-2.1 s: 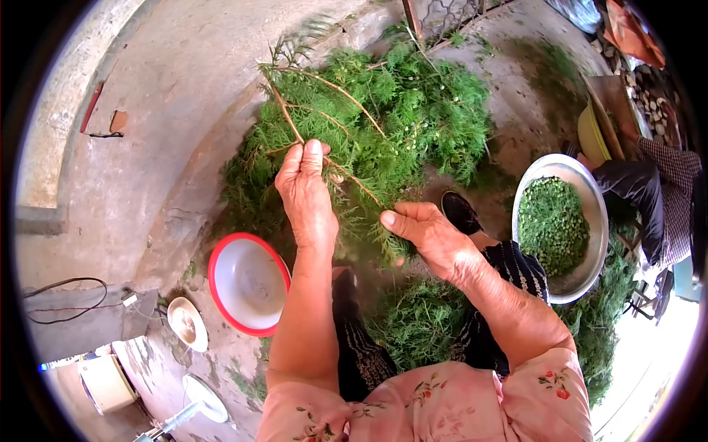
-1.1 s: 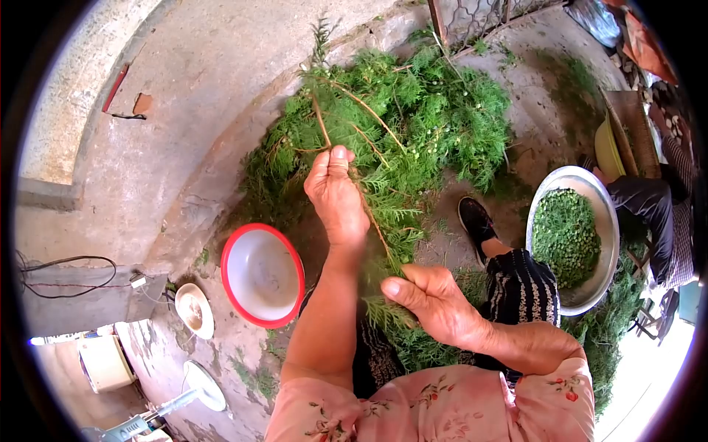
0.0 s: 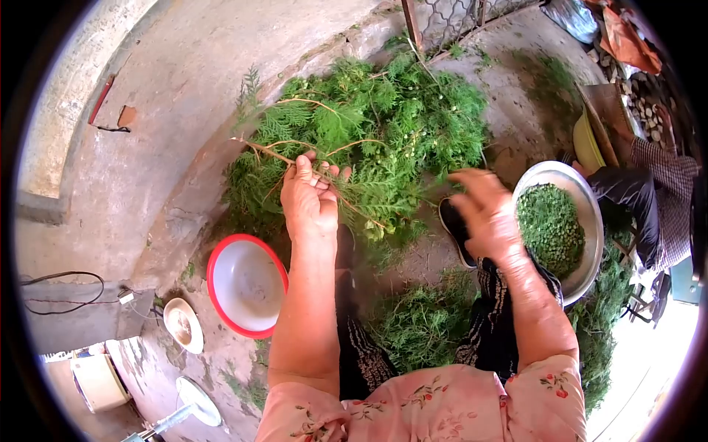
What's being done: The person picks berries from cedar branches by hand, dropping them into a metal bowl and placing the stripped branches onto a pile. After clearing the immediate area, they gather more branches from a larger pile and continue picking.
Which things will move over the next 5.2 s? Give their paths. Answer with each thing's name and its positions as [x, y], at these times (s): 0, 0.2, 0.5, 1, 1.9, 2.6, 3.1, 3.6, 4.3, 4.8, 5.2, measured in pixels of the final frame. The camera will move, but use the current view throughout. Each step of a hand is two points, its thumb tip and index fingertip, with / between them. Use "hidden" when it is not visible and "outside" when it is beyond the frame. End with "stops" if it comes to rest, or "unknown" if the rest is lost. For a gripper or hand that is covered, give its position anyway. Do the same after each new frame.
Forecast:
cedar branch with green berries: [323, 171] [339, 168] [343, 170] [351, 157] [360, 150] [364, 152] [387, 151] [408, 156] [342, 148] [359, 160] [357, 155]
left hand: [299, 155]/[312, 156] [322, 155]/[334, 158] [339, 160]/[343, 160] [354, 149]/[362, 151] [367, 150]/[377, 159] [375, 150]/[387, 164] [393, 154]/[399, 158] [414, 165]/[416, 178] [358, 146]/[357, 143] [398, 166]/[387, 167] [390, 164]/[383, 164]
right hand: [461, 198]/[459, 175] [411, 222]/[410, 193] [412, 224]/[404, 209] [404, 214]/[403, 198] [389, 219]/[413, 225] [411, 241]/[438, 251] [457, 166]/[437, 186] [414, 193]/[408, 215] [425, 196]/[417, 206] [405, 187]/[399, 189] [410, 191]/[402, 198]

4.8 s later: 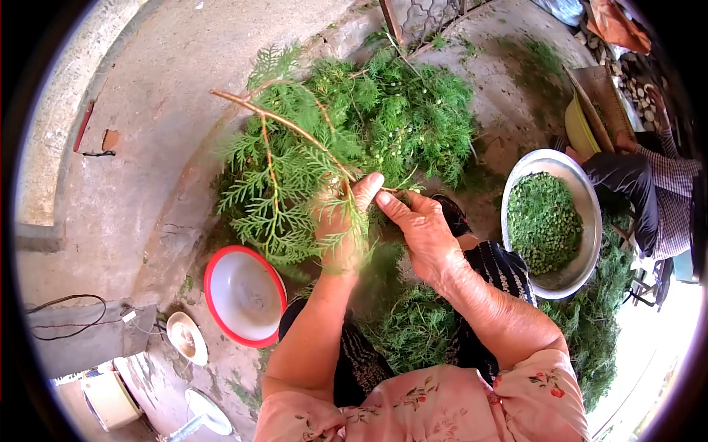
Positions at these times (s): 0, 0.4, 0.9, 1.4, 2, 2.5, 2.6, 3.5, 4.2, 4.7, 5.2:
cedar branch with green berries: [332, 171] [327, 167] [296, 171] [326, 168] [300, 169] [306, 178] [326, 177] [321, 187] [320, 159] [333, 146] [323, 169]
left hand: [372, 175]/[361, 177] [362, 175]/[356, 175] [311, 156]/[311, 167] [354, 166]/[352, 176] [307, 151]/[307, 163] [286, 156]/[290, 162] [292, 157]/[296, 164] [316, 159]/[319, 170] [337, 157]/[347, 165] [352, 165]/[353, 159] [361, 188]/[357, 177]
right hand: [382, 196]/[377, 197] [385, 202]/[379, 208] [375, 262]/[370, 262] [384, 197]/[374, 202] [374, 270]/[377, 270] [347, 88]/[346, 98] [342, 73]/[336, 84] [509, 184]/[508, 170] [367, 195]/[361, 200] [363, 194]/[357, 203] [378, 177]/[376, 190]

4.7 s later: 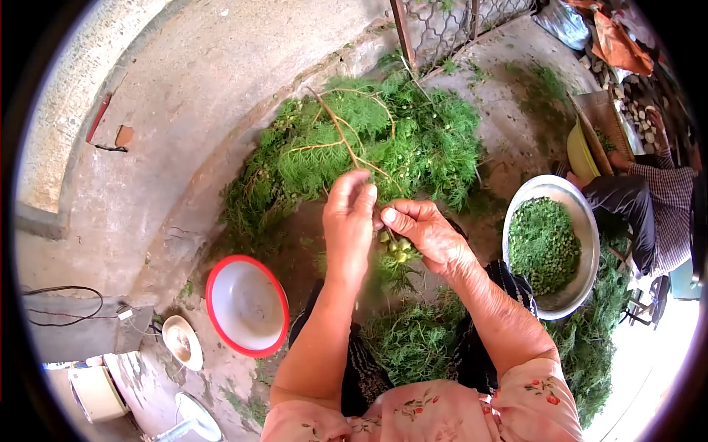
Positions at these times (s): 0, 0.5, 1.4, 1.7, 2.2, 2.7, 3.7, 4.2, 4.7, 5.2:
cedar branch with green berries: [356, 168] [347, 189] [387, 239] [396, 237] [411, 234] [398, 234] [391, 234] [400, 230] [401, 229] [420, 216]
left hand: [374, 187]/[374, 181] [381, 208]/[377, 198] [413, 215]/[408, 224] [419, 214]/[414, 228] [423, 217]/[422, 228] [422, 207]/[423, 216] [433, 210]/[433, 215] [412, 201]/[414, 196] [415, 202]/[418, 198] [399, 190]/[402, 200]
right hand: [383, 214]/[376, 222] [399, 200]/[394, 212] [422, 187]/[414, 207] [433, 185]/[420, 205] [454, 170]/[434, 201] [449, 175]/[435, 191] [457, 163]/[437, 186] [462, 163]/[435, 177] [438, 178]/[431, 179] [443, 178]/[431, 175]

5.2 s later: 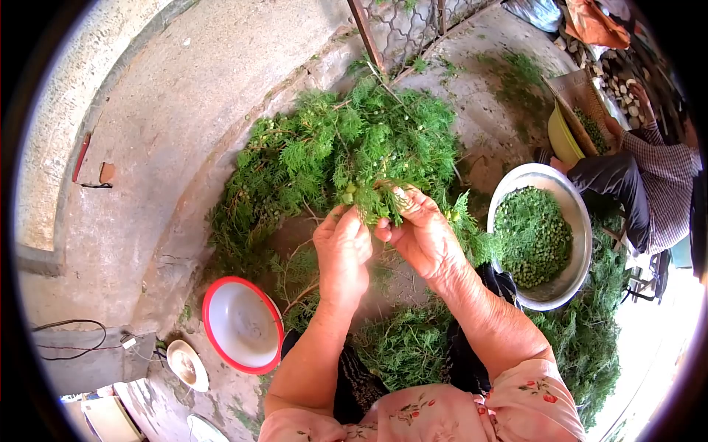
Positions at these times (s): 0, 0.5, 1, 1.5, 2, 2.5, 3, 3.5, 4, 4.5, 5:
cedar branch with green berries: [378, 230] [383, 226] [387, 225] [379, 228] [391, 226] [386, 227] [389, 223] [374, 218] [375, 218] [361, 210] [354, 210]
left hand: [355, 206]/[359, 216] [358, 206]/[361, 210] [368, 202]/[368, 206] [376, 212]/[377, 214] [364, 204]/[372, 209] [353, 203]/[365, 208] [342, 202]/[359, 211] [341, 196]/[355, 201] [342, 201]/[346, 210] [328, 191]/[328, 201] [323, 188]/[326, 191]
right hand: [397, 189]/[385, 187] [390, 191]/[381, 188] [394, 189]/[390, 184] [398, 204]/[386, 184] [398, 189]/[392, 185] [392, 191]/[385, 187] [388, 195]/[380, 189] [371, 215]/[368, 204] [376, 214]/[375, 205] [367, 244]/[361, 242] [540, 185]/[541, 178]

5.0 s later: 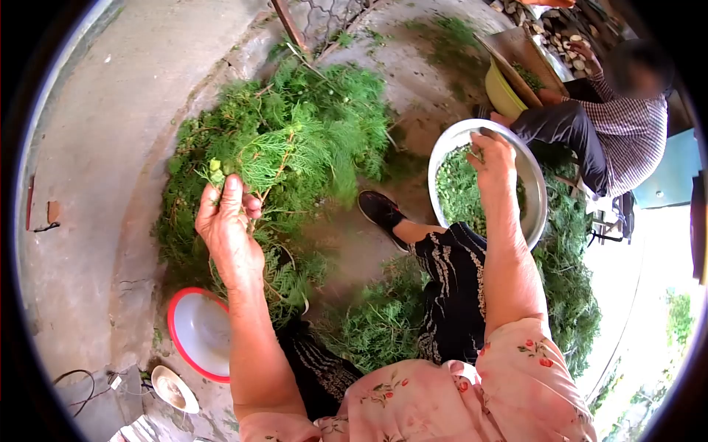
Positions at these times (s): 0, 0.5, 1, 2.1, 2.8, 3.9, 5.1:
cedar branch with green berries: [265, 193] [294, 194] [288, 227] [296, 230] [282, 230] [372, 393] [346, 395]
left hand: [230, 176]/[234, 180] [282, 183]/[281, 178] [330, 206]/[330, 205] [336, 205]/[337, 197] [311, 194]/[312, 191] [334, 363]/[335, 352] [347, 397]/[324, 370]
right hand: [476, 136]/[476, 128] [495, 128]/[493, 121] [324, 210]/[315, 161] [336, 148]/[331, 161] [318, 207]/[313, 182] [535, 166]/[533, 165] [354, 376]/[358, 373]

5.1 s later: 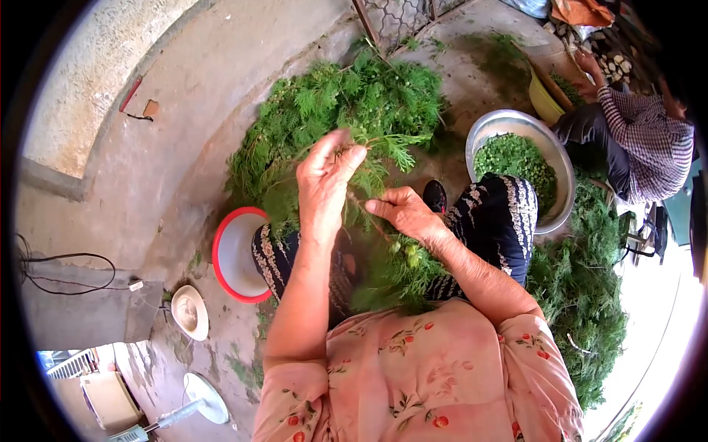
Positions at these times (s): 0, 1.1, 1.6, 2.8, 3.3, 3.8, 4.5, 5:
cedar branch with green berries: [356, 204] [367, 209] [363, 216] [364, 217] [365, 213] [358, 207] [361, 202] [376, 216]
left hand: [357, 150]/[348, 141] [365, 197]/[367, 207] [361, 202]/[363, 213] [351, 202]/[357, 209] [361, 203]/[364, 216] [340, 196]/[346, 208] [356, 201]/[350, 197] [354, 197]/[357, 195]
right hand: [367, 207]/[371, 215] [377, 230]/[376, 235] [385, 242]/[386, 255] [386, 250]/[386, 263] [392, 253]/[402, 258] [452, 203]/[453, 216] [545, 155]/[547, 153] [469, 166]/[469, 162]

